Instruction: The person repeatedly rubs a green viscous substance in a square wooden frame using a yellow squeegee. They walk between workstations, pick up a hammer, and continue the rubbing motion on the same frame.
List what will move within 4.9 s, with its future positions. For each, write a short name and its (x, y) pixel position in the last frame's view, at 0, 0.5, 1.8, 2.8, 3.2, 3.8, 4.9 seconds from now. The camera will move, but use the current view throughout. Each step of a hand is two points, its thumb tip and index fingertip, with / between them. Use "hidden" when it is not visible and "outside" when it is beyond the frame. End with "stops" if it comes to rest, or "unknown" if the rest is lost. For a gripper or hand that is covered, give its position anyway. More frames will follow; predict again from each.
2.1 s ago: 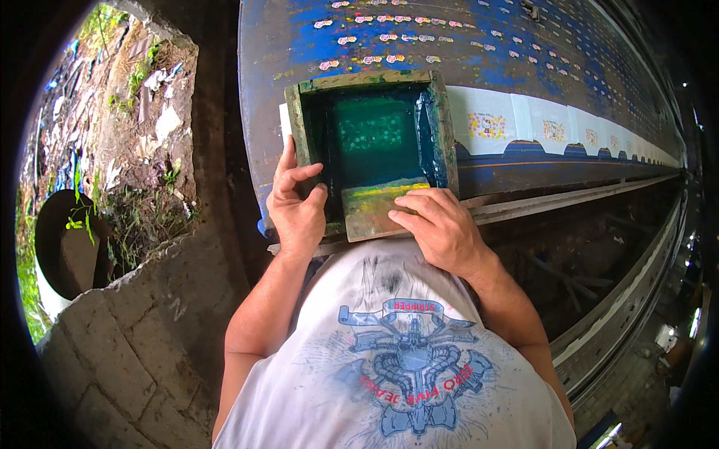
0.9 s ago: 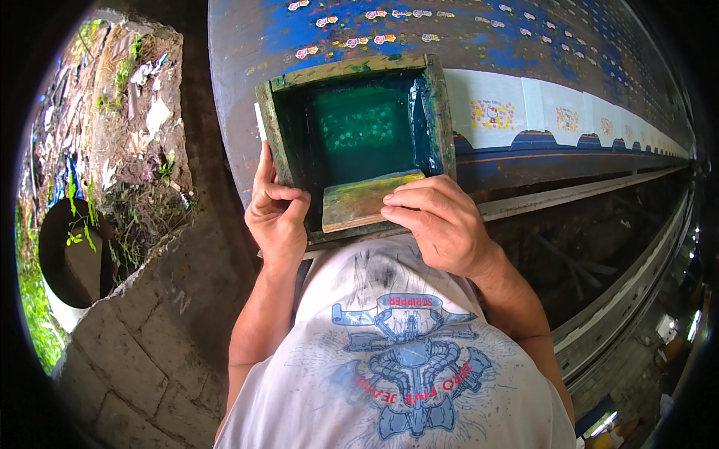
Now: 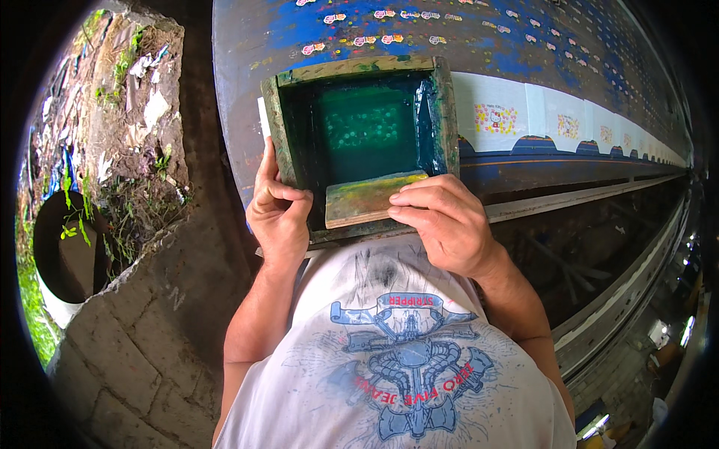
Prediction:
square wooden printing screen with green ink: (363, 144) (364, 144) (366, 147) (152, 227) (164, 200) (415, 136) (490, 135)
yellow-stained wooden squeegee: (376, 199) (377, 210) (372, 214) (182, 249) (197, 230) (430, 207) (496, 193)
left hand: (305, 192)/(299, 202) (305, 191)/(299, 200) (304, 189)/(303, 178) (160, 293)/(144, 287) (165, 270)/(152, 279) (335, 194)/(311, 201) (433, 171)/(434, 174)
right hand: (407, 221)/(394, 211) (392, 225)/(382, 208) (387, 237)/(380, 208) (384, 243)/(371, 239) (390, 251)/(381, 240) (490, 209)/(500, 165) (543, 187)/(543, 167)

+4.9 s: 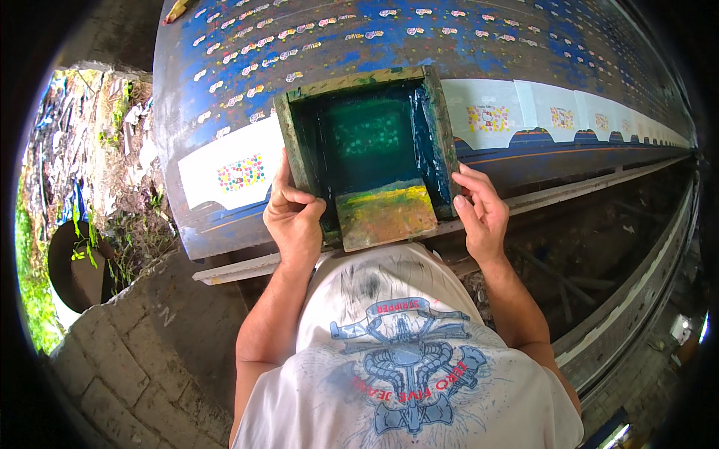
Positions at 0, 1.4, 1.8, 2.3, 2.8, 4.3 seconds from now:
yellow-stained wooden squeegee: (386, 214) (386, 206) (363, 111) (371, 163) (383, 212) (393, 215)
left hand: (317, 201)/(309, 204) (320, 197)/(313, 203) (317, 198)/(309, 202) (319, 197)/(314, 201) (322, 190)/(320, 190) (333, 191)/(328, 163)
right hand: (457, 198)/(456, 174) (407, 212)/(386, 202) (391, 112)/(366, 103) (398, 167)/(369, 156) (391, 238)/(381, 211) (456, 210)/(449, 196)

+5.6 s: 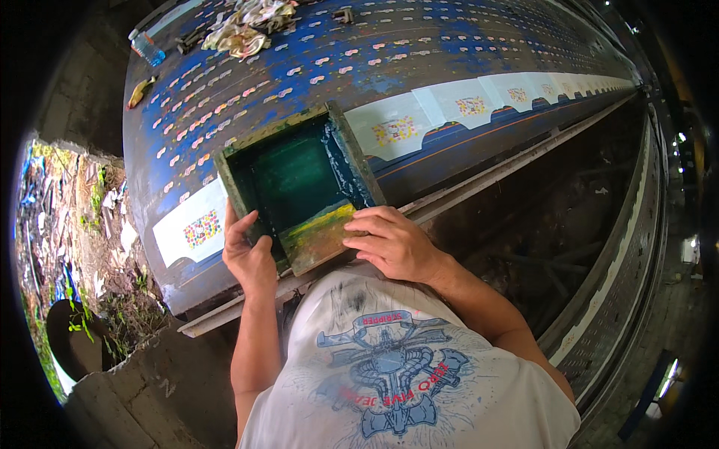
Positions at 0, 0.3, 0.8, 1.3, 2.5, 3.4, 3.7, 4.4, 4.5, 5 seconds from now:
square wooden printing screen with green ink: (300, 185) (347, 161) (400, 142) (402, 139) (401, 144) (399, 140) (430, 126) (230, 276) (223, 315) (201, 327)
yellow-stained wooden squeegee: (320, 238) (369, 216) (420, 184) (419, 178) (387, 119) (418, 190) (449, 178) (273, 302) (265, 331) (239, 341)
left hand: (265, 239)/(259, 213) (308, 218)/(306, 196) (361, 192)/(358, 171) (358, 194)/(354, 173) (360, 183)/(356, 157) (358, 190)/(356, 162) (391, 176)/(397, 152) (274, 354)/(237, 370) (272, 382)/(241, 401) (238, 384)/(214, 395)
right hand: (364, 255)/(351, 241) (408, 224)/(396, 213) (450, 184)/(443, 176) (456, 181)/(445, 172) (416, 116)/(392, 112) (462, 175)/(461, 154) (491, 170)/(488, 151) (490, 161)/(487, 154) (483, 167)/(482, 162) (449, 217)/(457, 209)

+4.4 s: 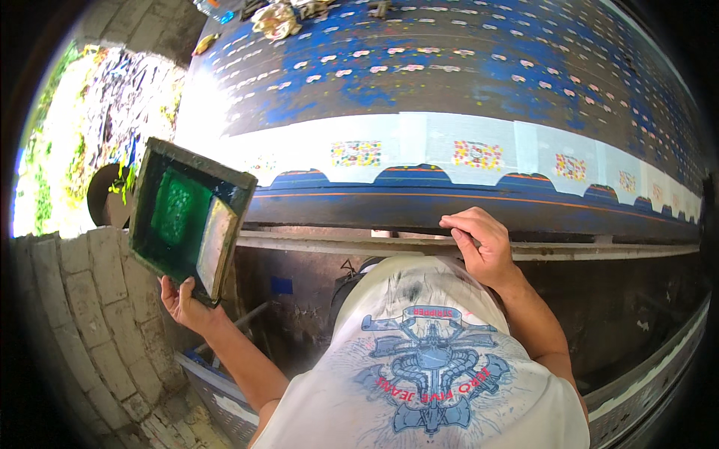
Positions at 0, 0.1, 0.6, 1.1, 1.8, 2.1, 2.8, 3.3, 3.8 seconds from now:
square wooden printing screen with green ink: (190, 218) (179, 239) (175, 238) (175, 207) (196, 198) (275, 172) (352, 157) (469, 162) (476, 168)
yellow-stained wooden squeegee: (217, 247) (205, 262) (199, 259) (196, 229) (218, 234) (291, 227) (344, 230) (472, 224) (478, 229)
left hand: (188, 278)/(165, 274) (182, 293)/(161, 292) (178, 284)/(162, 282) (173, 253)/(159, 248) (184, 248)/(168, 237) (241, 227)/(224, 202) (280, 210)/(262, 181) (405, 192)/(411, 172) (416, 199)/(421, 182)
right hand: (451, 231)/(445, 222) (436, 235)/(432, 228) (359, 264)/(368, 262) (352, 265)/(357, 271) (353, 259)/(349, 252) (380, 245)/(375, 236) (439, 231)/(437, 229) (522, 218)/(534, 191) (531, 220)/(537, 202)

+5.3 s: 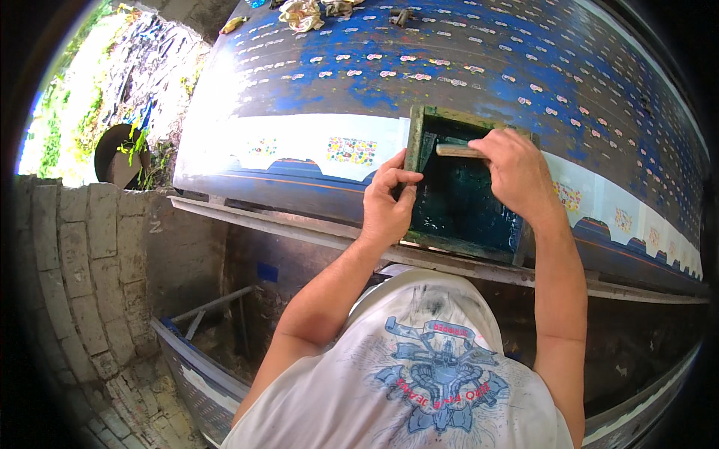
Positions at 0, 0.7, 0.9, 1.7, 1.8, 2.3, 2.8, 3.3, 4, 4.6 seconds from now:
yellow-stained wooden squeegee: (466, 152) (458, 212) (455, 230) (458, 238) (458, 238) (458, 238) hidden hidden hidden hidden
left hand: (411, 188)/(417, 177) (420, 192)/(427, 173) (421, 192)/(427, 173) (409, 204)/(421, 179) (422, 222)/(438, 205) (547, 329)/(567, 336) (624, 342)/(629, 350) (668, 322)/(672, 324) unknown
right hand: (494, 160)/(477, 146) (483, 231)/(465, 206) (477, 249)/(461, 225) (472, 285)/(470, 262) (486, 292)/(484, 275) (556, 361)/(563, 352) (594, 399)/(602, 395) (643, 398)/(649, 393) (654, 396)/(658, 396) unknown

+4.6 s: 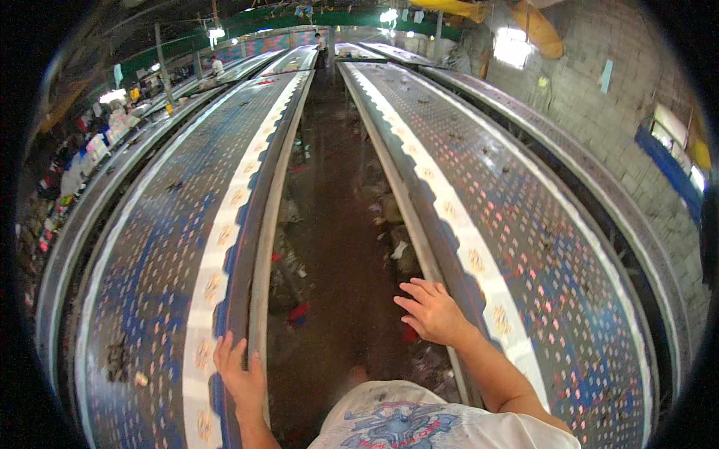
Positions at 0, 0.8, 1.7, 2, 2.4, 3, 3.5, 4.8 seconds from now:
left hand: (255, 358)/(243, 344) (300, 164)/(300, 154) (315, 103)/(315, 99) (312, 93)/(313, 90) (303, 92)/(303, 90) (306, 77)/(306, 75) (309, 72)/(309, 71) (308, 68)/(307, 66)
right hand: (405, 321)/(398, 301) (403, 153)/(400, 144) (381, 110)/(379, 106) (367, 92)/(365, 89) (335, 84)/(332, 82) (350, 75)/(348, 74) (335, 68)/(333, 66) (317, 66)/(315, 66)

